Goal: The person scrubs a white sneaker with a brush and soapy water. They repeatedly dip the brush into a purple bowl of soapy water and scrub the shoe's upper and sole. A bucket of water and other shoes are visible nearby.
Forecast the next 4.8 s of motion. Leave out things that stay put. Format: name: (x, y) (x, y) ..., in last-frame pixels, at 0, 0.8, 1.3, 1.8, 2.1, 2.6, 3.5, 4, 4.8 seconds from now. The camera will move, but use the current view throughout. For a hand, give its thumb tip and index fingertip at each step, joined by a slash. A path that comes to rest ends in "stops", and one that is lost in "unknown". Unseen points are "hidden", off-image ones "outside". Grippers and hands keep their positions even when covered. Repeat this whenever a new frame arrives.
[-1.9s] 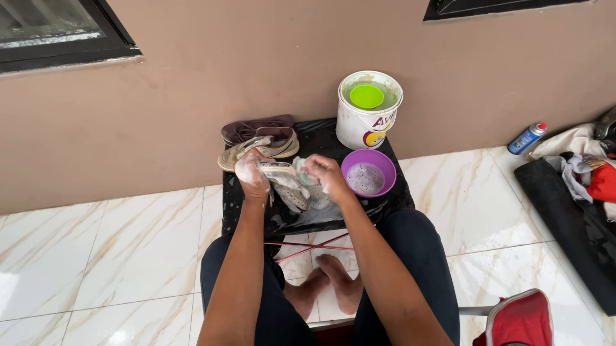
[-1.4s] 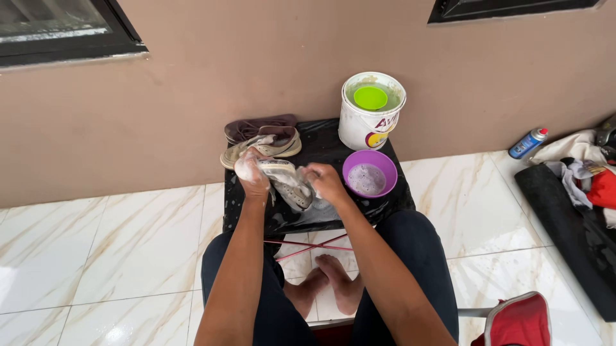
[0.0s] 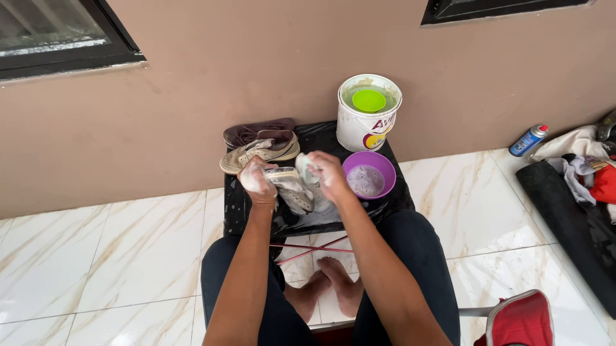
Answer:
left hand: (267, 160)/(275, 170) (256, 157)/(266, 166) (262, 155)/(266, 168) (263, 157)/(262, 167) (263, 161)/(263, 171) (262, 158)/(261, 170) (253, 170)/(269, 171) (248, 166)/(268, 174) (255, 170)/(269, 172)
right hand: (311, 158)/(310, 155) (309, 157)/(307, 156) (302, 171)/(299, 178) (298, 164)/(296, 171) (299, 169)/(297, 174) (301, 168)/(298, 175) (305, 164)/(305, 172) (301, 172)/(301, 178) (305, 170)/(306, 177)

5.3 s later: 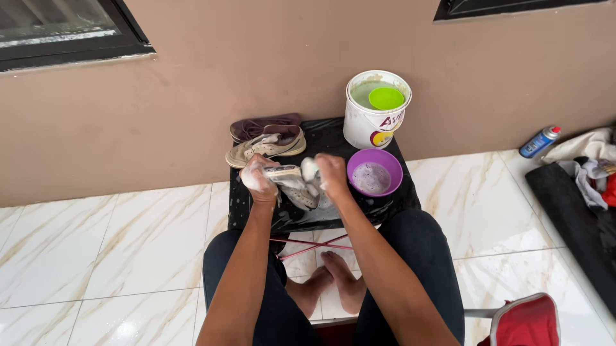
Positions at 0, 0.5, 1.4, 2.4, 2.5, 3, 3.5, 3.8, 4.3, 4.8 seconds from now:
soapy white sneaker: (292, 184) (292, 188) (300, 187) (305, 182) (310, 183) (311, 181) (308, 189) (310, 180) (307, 186) (308, 187)
small teal scrub brush: (311, 169) (310, 169) (315, 171) (318, 167) (324, 168) (318, 161) (307, 169) (322, 164) (308, 166) (309, 165)
left hand: (257, 161)/(276, 168) (258, 163)/(276, 171) (271, 162)/(290, 171) (275, 159)/(290, 168) (291, 161)/(297, 170) (288, 156)/(295, 172) (288, 156)/(290, 172) (289, 153)/(293, 170) (297, 155)/(294, 169) (298, 154)/(295, 170)
right hand: (318, 161)/(317, 169) (317, 156)/(322, 167) (316, 160)/(314, 169) (320, 155)/(325, 170) (329, 157)/(331, 171) (324, 147)/(326, 163) (303, 154)/(312, 169) (327, 150)/(330, 169) (309, 151)/(317, 169) (308, 148)/(315, 165)

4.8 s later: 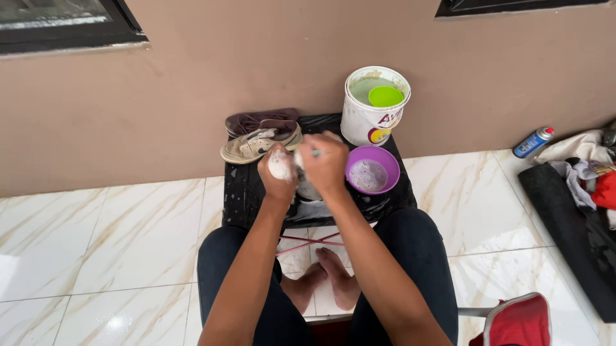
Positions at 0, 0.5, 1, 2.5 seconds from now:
small teal scrub brush: (303, 157) (316, 153) (309, 157) (316, 165)
left hand: (293, 146)/(289, 162) (294, 144)/(294, 155) (297, 144)/(296, 160) (272, 147)/(287, 157)
right hand: (302, 140)/(310, 157) (318, 139)/(318, 151) (312, 134)/(318, 161) (326, 155)/(320, 169)

